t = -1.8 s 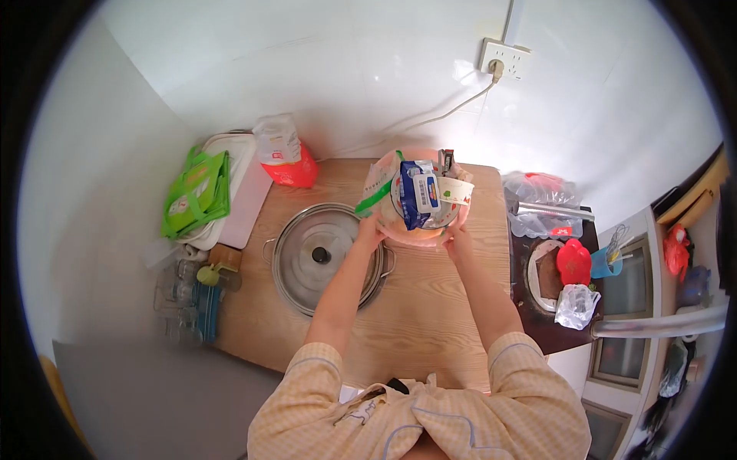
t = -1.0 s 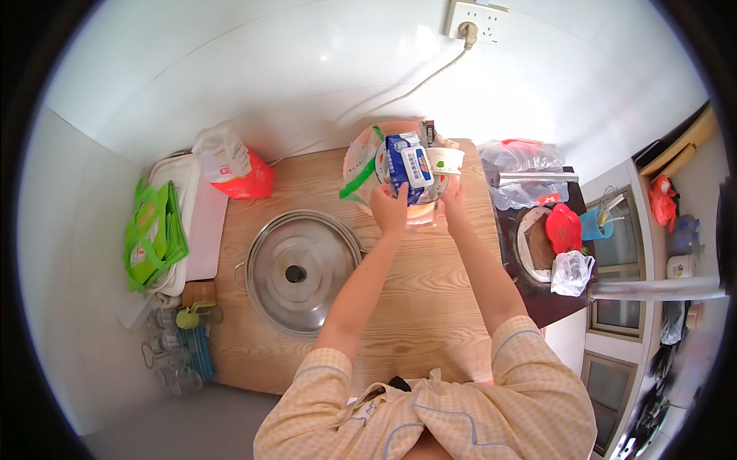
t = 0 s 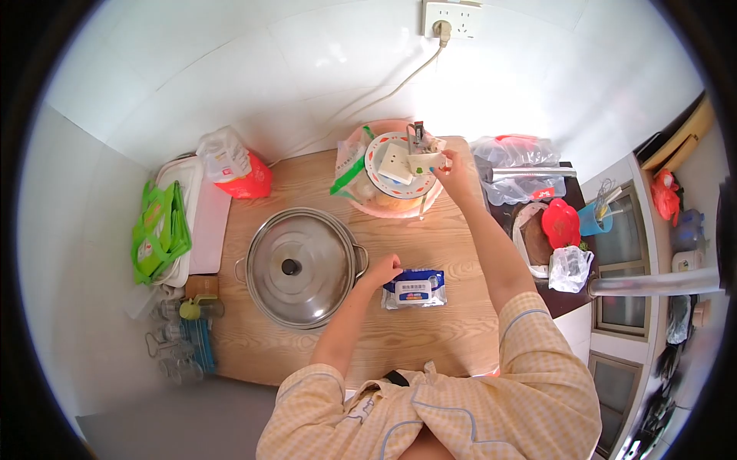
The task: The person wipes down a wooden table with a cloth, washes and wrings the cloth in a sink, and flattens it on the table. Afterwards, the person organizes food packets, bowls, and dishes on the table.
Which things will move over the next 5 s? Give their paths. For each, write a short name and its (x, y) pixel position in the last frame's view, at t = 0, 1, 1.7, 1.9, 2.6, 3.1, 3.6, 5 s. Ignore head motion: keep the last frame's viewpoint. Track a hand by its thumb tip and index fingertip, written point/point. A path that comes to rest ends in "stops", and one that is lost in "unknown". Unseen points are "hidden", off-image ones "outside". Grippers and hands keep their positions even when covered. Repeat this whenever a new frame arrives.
white paper cup: (426, 161) (427, 158) (423, 172) (428, 169) (434, 173) (434, 219) (454, 279) (471, 229)
red stick sachet: hidden hidden (425, 133) (425, 133) (404, 124) (411, 173) (451, 242) (473, 194)
red stick sachet: hidden hidden hidden hidden hidden (412, 169) (457, 238) (488, 198)
metal wire-handled tool: (416, 136) (416, 136) (416, 136) (416, 136) (416, 128) (418, 172) (452, 249) hidden
left hand: (403, 272)/(401, 270) (378, 173)/(372, 169) (374, 182)/(362, 178) (401, 159)/(374, 149) (418, 142)/(405, 136) (430, 186)/(407, 170) (455, 254)/(435, 243) (425, 193)/(423, 188)
right hand: (431, 169)/(443, 152) (422, 171)/(439, 145) (418, 189)/(435, 163) (415, 186)/(438, 158) (420, 191)/(441, 167) (412, 235)/(439, 201) (429, 281)/(456, 253) (461, 246)/(486, 220)

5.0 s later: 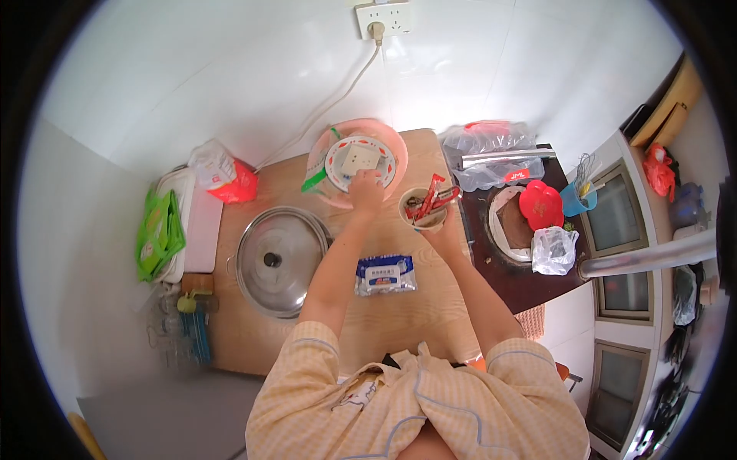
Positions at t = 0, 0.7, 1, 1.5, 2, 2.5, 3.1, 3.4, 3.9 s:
white paper cup: (423, 209) (425, 173) (431, 168) (436, 170) (427, 172) (396, 162) (372, 167) (371, 186) (374, 189)
white enamel bowl with red pattern: (360, 166) (360, 166) (360, 166) (360, 166) (360, 166) (362, 168) (388, 187) (401, 199) (401, 195)
left hand: (381, 181)/(380, 176) (394, 147)/(394, 146) (398, 156)/(395, 153) (398, 151)/(394, 150) (417, 187)/(419, 181) (349, 189)/(344, 189) (369, 209)/(368, 201) (380, 218)/(380, 209) (376, 219)/(375, 209)
right hand: (418, 228)/(443, 201) (419, 219)/(443, 200) (419, 215)/(443, 196) (421, 217)/(447, 197) (415, 211)/(440, 191) (402, 202)/(429, 181) (402, 196)/(428, 171) (402, 206)/(427, 182) (423, 207)/(437, 179)

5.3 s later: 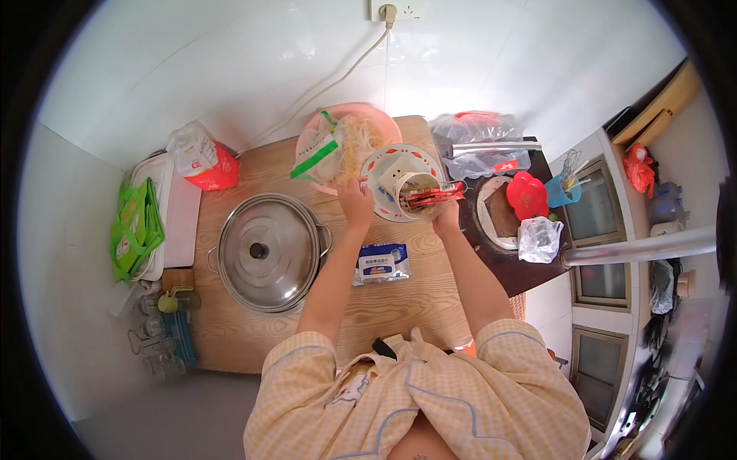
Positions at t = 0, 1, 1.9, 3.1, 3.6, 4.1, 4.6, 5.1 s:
white enamel bowl with red pattern: (401, 182) (425, 173) (406, 199) (482, 251) (498, 258) (535, 273) (549, 278) (552, 284)
white square socket plate: (397, 177) (397, 177) (402, 199) (474, 254) (487, 248) (533, 224) (585, 192) (573, 188)
left hand: (365, 189)/(365, 179) (373, 168)/(370, 162) (395, 198)/(385, 191) (446, 248)/(437, 244) (468, 246)/(462, 242) (523, 229)/(517, 218) (581, 196)/(585, 187) (546, 271)/(547, 268)
right hand: (437, 194)/(434, 186) (459, 184)/(456, 179) (442, 210)/(440, 199) (495, 274)/(501, 262) (507, 281)/(512, 272) (541, 296)/(546, 288) (552, 301)/(557, 295) (551, 308)/(557, 302)

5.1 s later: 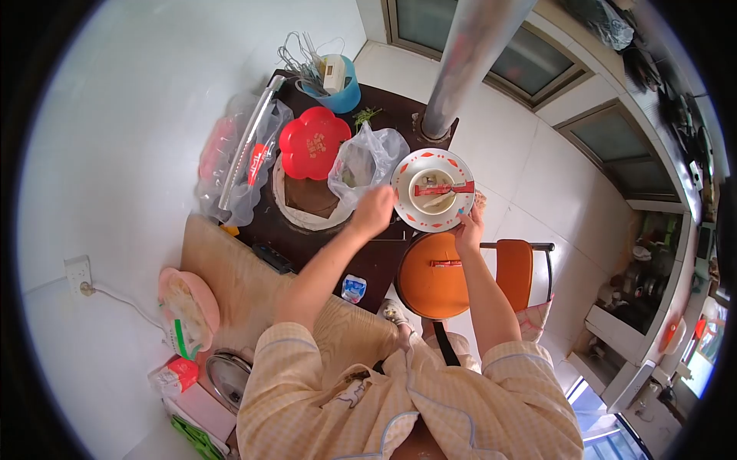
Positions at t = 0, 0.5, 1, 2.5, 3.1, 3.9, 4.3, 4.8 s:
white enamel bowl with red pattern: (433, 190) (445, 217) (354, 256) (300, 313) (330, 330) stops
red stick sachet: (444, 263) (444, 263) (444, 263) (444, 263) (444, 263) (449, 264) (448, 270) (417, 285)
metal wire-handled tool: (391, 235) (383, 229) (284, 303) (200, 324) stops
left hand: (394, 203)/(390, 200) (382, 245)/(374, 236) (301, 313)/(287, 313) (214, 336)/(209, 333) (314, 344)/(298, 337) (423, 214)/(427, 204) (429, 180)/(433, 170) (381, 350)/(374, 344)
right hand: (460, 215)/(465, 197) (471, 246)/(477, 228) (391, 276)/(387, 252) (322, 328)/(318, 307) (360, 329)/(358, 312) (453, 275)/(451, 264) (457, 270)/(457, 267) (422, 301)/(425, 292)

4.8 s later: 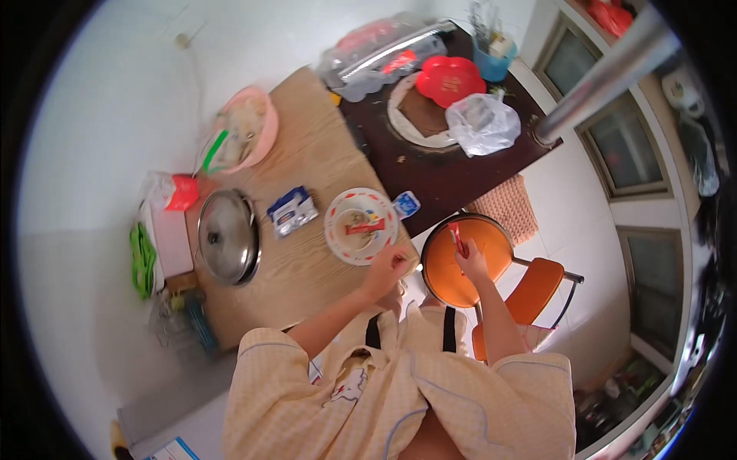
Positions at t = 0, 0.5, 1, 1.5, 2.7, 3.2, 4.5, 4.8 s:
white enamel bowl with red pattern: (362, 225) (362, 225) (365, 223) (354, 231) (355, 236) (346, 228) (285, 86) (281, 90)
red stick sachet: (458, 240) (368, 226) (376, 212) (382, 214) (283, 80) stops
left hand: (405, 262)/(404, 251) (352, 232)/(352, 224) (346, 242)/(342, 238) (334, 238)/(329, 234) (352, 251)/(342, 246) (342, 241)/(327, 234) (282, 174)/(284, 173) (289, 194)/(286, 190)
right hand: (457, 254)/(463, 250) (360, 251)/(356, 231) (360, 217)/(365, 210) (363, 224)/(372, 210) (390, 241)/(391, 232) (388, 232)/(388, 215) (310, 101)/(317, 92) (309, 98)/(316, 99)

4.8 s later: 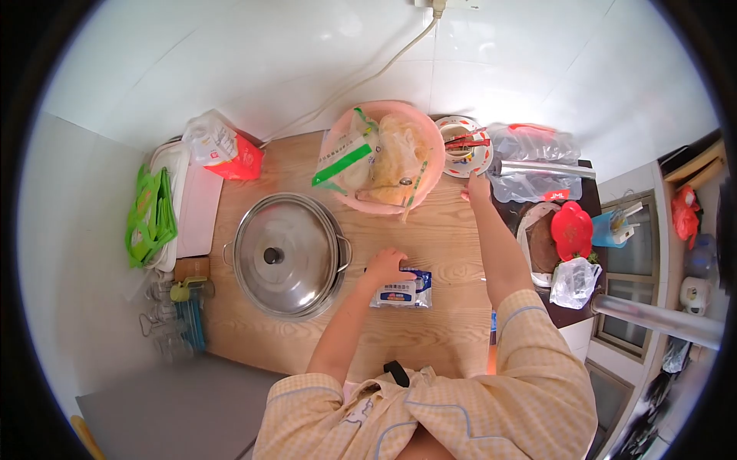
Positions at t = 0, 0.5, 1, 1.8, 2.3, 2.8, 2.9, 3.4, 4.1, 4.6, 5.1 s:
blue and white wet wipes pack: (401, 289) (416, 283) (482, 216) (469, 152) stops
left hand: (410, 271)/(403, 260) (414, 269)/(407, 265) (453, 228)/(452, 222) (436, 231)/(436, 233) (447, 254)/(444, 266) (468, 315)/(465, 313) (461, 328)/(459, 326) (438, 375)/(442, 360) (448, 415)/(450, 414) (466, 433)/(478, 431) (499, 399)/(510, 388)
right hand: (470, 172)/(471, 174) (458, 263)/(449, 267) (484, 246)/(489, 231) (477, 171)/(492, 158) (515, 248)/(508, 260) (489, 331)/(493, 315) (492, 328)/(497, 314) (489, 351)/(493, 338) (472, 422)/(470, 422) (482, 447)/(484, 443) (502, 436)/(503, 432)

